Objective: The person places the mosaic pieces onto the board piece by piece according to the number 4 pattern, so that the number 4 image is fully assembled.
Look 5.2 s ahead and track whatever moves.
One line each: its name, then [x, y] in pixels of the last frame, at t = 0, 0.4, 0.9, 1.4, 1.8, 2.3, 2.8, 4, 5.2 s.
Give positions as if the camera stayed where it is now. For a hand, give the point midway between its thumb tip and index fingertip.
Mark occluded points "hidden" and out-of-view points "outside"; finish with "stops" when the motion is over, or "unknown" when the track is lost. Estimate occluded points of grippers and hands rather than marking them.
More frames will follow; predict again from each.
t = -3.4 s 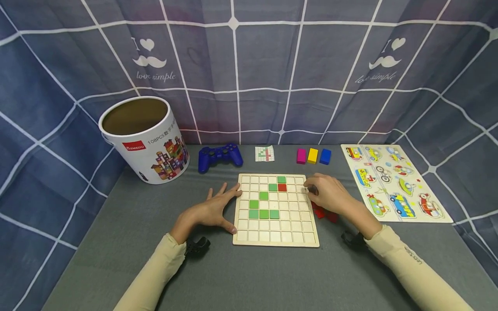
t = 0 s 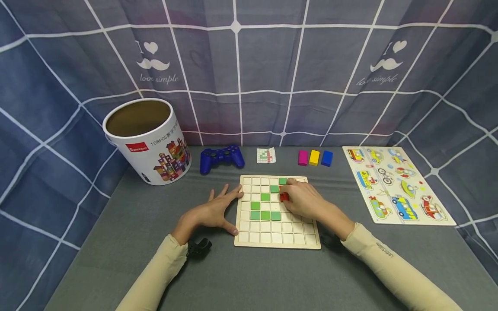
red square mosaic tile: [316, 198] [316, 198] [316, 198] [316, 192] [317, 192] [307, 192] [292, 202] [285, 206] [285, 206]
right hand: [282, 200] [298, 197] [315, 198] [316, 195] [316, 195] [305, 197] [292, 206] [299, 207] [317, 204]

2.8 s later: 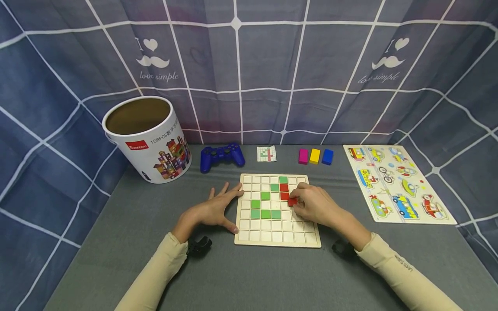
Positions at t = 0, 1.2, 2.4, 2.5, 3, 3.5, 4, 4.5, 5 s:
red square mosaic tile: hidden hidden [319, 199] [319, 198] [301, 205] [287, 213] stops
right hand: [292, 204] [300, 206] [318, 202] [317, 201] [300, 209] [287, 217] [292, 215] [327, 206] [327, 204]

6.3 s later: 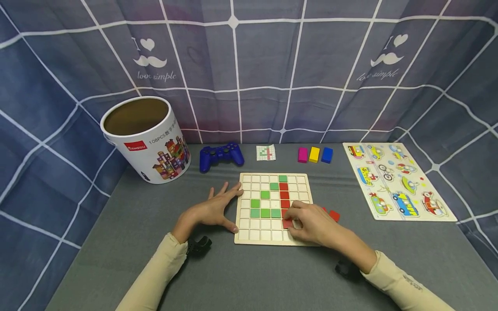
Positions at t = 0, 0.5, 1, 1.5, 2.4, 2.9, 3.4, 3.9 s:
red square mosaic tile: [334, 216] [334, 216] [334, 216] [330, 216] [290, 235] stops
right hand: [286, 227] [298, 222] [331, 216] [327, 219] [287, 239] [287, 237] [321, 213] [316, 210]

